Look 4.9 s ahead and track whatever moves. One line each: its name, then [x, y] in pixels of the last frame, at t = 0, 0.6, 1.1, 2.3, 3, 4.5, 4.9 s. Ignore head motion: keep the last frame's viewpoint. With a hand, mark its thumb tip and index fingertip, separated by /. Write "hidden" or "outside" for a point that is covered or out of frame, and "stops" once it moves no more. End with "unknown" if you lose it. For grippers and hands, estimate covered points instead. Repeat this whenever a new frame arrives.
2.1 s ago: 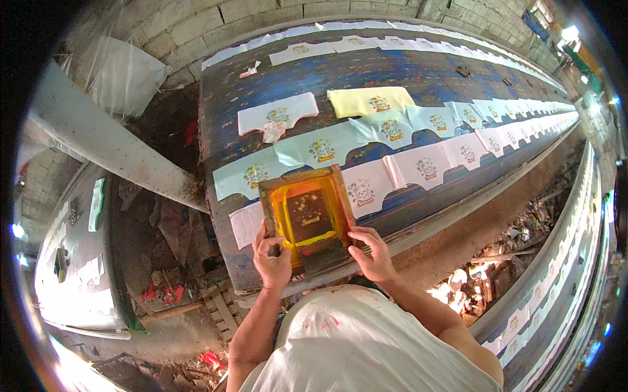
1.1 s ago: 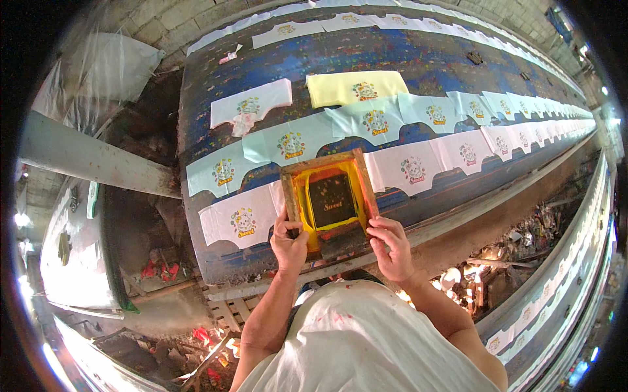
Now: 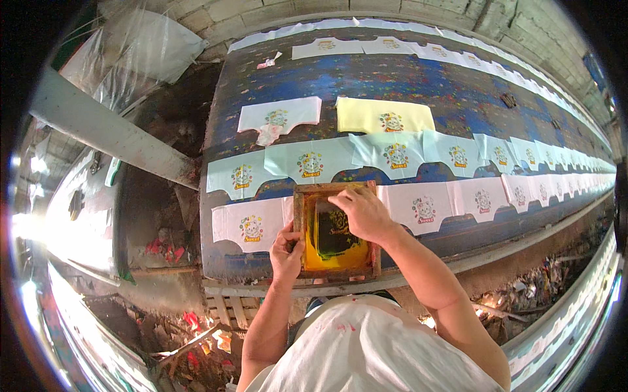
wooden screen printing frame: [337, 230] [336, 228] [340, 227] [410, 218] [417, 218] [409, 217] [424, 217]
small dark squeegee: [339, 203] [337, 249] [336, 235] [418, 253] [424, 250] [422, 231] [424, 218]
left hand: [300, 241]/[299, 238] [301, 241]/[299, 238] [306, 241]/[305, 233] [381, 239]/[382, 233] [386, 238]/[385, 234] [383, 241]/[370, 213] [415, 235]/[410, 240]
right hand: [348, 211]/[332, 196] [353, 252]/[335, 242] [353, 241]/[333, 230] [446, 255]/[448, 242] [448, 259]/[453, 246] [431, 238]/[418, 229] [438, 220]/[423, 213]

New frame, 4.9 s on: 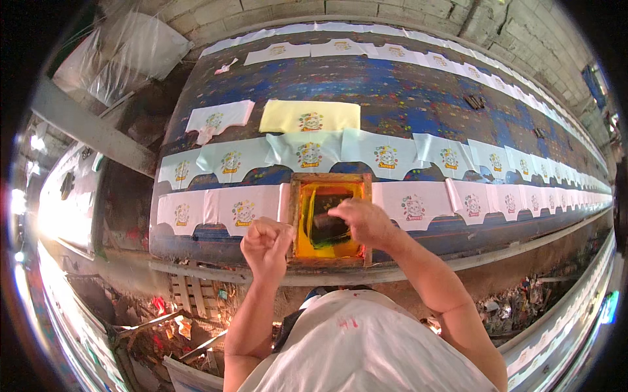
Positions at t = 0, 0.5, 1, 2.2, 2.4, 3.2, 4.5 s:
wooden screen printing frame: [331, 219] [331, 219] [331, 219] [331, 219] [331, 219] [331, 219] [351, 215]
small dark squeegee: [332, 220] [331, 195] [331, 194] [333, 225] [333, 244] [333, 249] [354, 250]
left hand: [288, 231]/[281, 235] outside outside outside outside unknown
right hand: [349, 223]/[331, 214] [348, 200]/[333, 187] [347, 200]/[333, 187] [351, 230]/[334, 218] [350, 250]/[335, 239] [340, 266]/[334, 247] [380, 261]/[385, 244]

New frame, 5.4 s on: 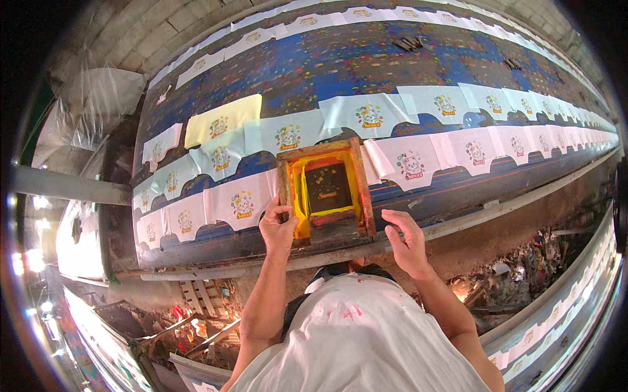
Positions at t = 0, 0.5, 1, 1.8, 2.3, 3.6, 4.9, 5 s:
wooden screen printing frame: [327, 193] [326, 194] [330, 193] [331, 191] [332, 193] [398, 173] [408, 174] [408, 173]
small dark squeegee: [334, 227] [334, 227] [332, 227] [331, 221] [325, 165] [408, 210] [421, 206] [420, 207]
left hand: [294, 217]/[290, 209] [295, 218]/[289, 212] [299, 219]/[297, 215] [303, 219]/[301, 220] [303, 217]/[300, 219] [369, 200]/[367, 200] [381, 199]/[378, 200] [381, 200]/[378, 200]
right hand: [388, 227]/[383, 215] [357, 251]/[356, 241] [342, 234]/[332, 223] [343, 227]/[328, 215] [341, 165]/[322, 156] [439, 214]/[440, 198] [431, 212]/[420, 201] [434, 211]/[423, 201]

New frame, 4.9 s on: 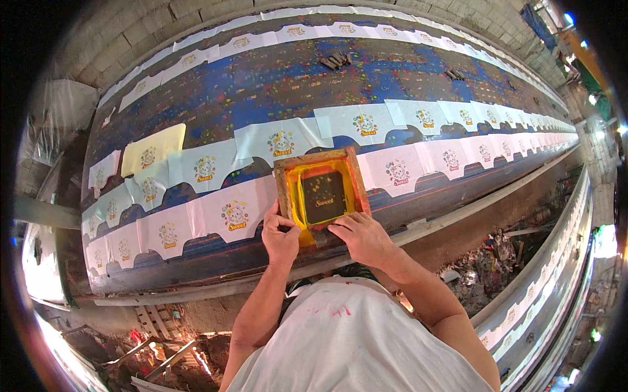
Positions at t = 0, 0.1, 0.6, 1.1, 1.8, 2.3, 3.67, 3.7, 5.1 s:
wooden screen printing frame: [323, 199] [323, 199] [321, 202] [321, 201] [322, 198] [323, 195] [390, 182] [390, 182] [380, 183]
small dark squeegee: [331, 233] [331, 234] [319, 174] [331, 231] [326, 224] [334, 234] [411, 212] [411, 212] [404, 196]
left hand: [295, 226]/[290, 227] [296, 226]/[291, 228] [292, 229]/[289, 230] [292, 230]/[289, 231] [296, 226]/[294, 228] [294, 223]/[291, 224] [366, 208]/[364, 208] [367, 209]/[365, 209] [358, 210]/[358, 209]
right hand: [344, 238]/[331, 228] [347, 237]/[335, 228] [335, 176]/[319, 167] [348, 234]/[329, 226] [345, 230]/[324, 221] [358, 235]/[358, 219] [426, 223]/[427, 212] [424, 225]/[423, 214] [410, 204]/[399, 195]

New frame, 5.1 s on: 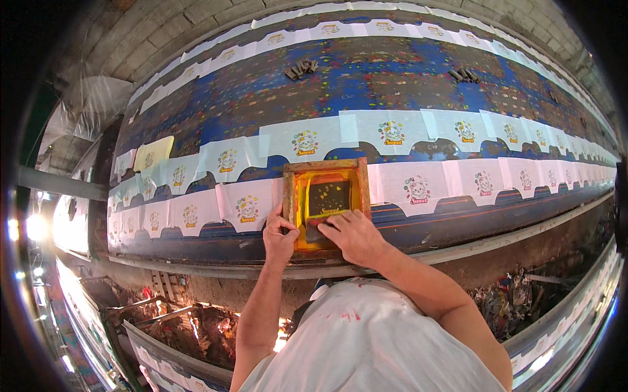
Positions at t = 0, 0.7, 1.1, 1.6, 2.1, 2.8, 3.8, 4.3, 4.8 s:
wooden screen printing frame: [327, 205] [333, 208] [334, 205] [352, 201] [411, 196] [410, 196] [404, 198] [402, 197] [411, 198]
small dark squeegee: [325, 228] [325, 202] [328, 243] [354, 242] [416, 234] [421, 234] [416, 190] [416, 219] [416, 203]
left hand: [295, 230]/[292, 229] [302, 229]/[300, 229] [303, 227]/[300, 228] [321, 223]/[316, 226] [378, 219]/[375, 218] [380, 218]/[377, 218] [375, 220]/[372, 220] [373, 219]/[370, 218] [381, 218]/[380, 219]
right hand: [336, 237]/[322, 226] [345, 210]/[324, 198] [344, 256]/[327, 242] [385, 247]/[389, 231] [443, 240]/[446, 227] [429, 247]/[424, 233] [424, 197]/[412, 185] [428, 216]/[414, 208] [429, 211]/[413, 198]

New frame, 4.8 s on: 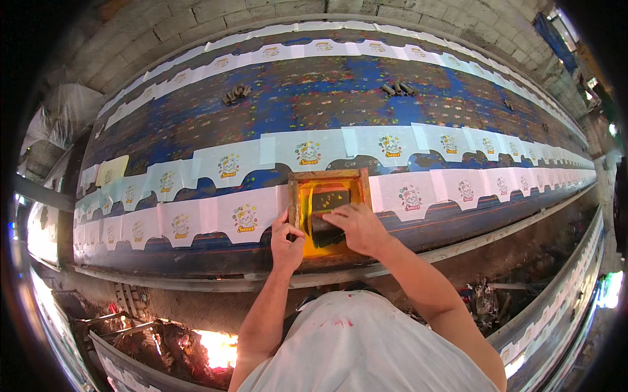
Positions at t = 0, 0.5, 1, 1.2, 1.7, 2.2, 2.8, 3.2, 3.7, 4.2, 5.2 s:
wooden screen printing frame: [331, 216] [331, 214] [376, 208] [400, 204] [406, 204] [402, 204] [397, 206] [393, 208] [394, 207] [401, 206] [445, 199]
small dark squeegee: [329, 220] [334, 251] [381, 244] [404, 239] [409, 237] [416, 237] [410, 222] [402, 187] [411, 232] [407, 205] [449, 231]
left hand: [301, 236]/[299, 237] [300, 235]/[297, 235] [344, 227]/[342, 228] [369, 224]/[368, 225] [372, 226]/[371, 224] [374, 224]/[373, 224] [372, 225]/[370, 225] [368, 227]/[366, 226] [369, 227]/[367, 226] [375, 226]/[376, 225] [421, 216]/[421, 216]
right hand: [345, 228]/[326, 216] [343, 268]/[335, 252] [406, 245]/[409, 231] [429, 241]/[432, 228] [438, 242]/[439, 230] [428, 247]/[424, 234] [425, 221]/[415, 215] [414, 193]/[403, 182] [423, 231]/[411, 224] [420, 212]/[406, 201] [468, 232]/[471, 220]

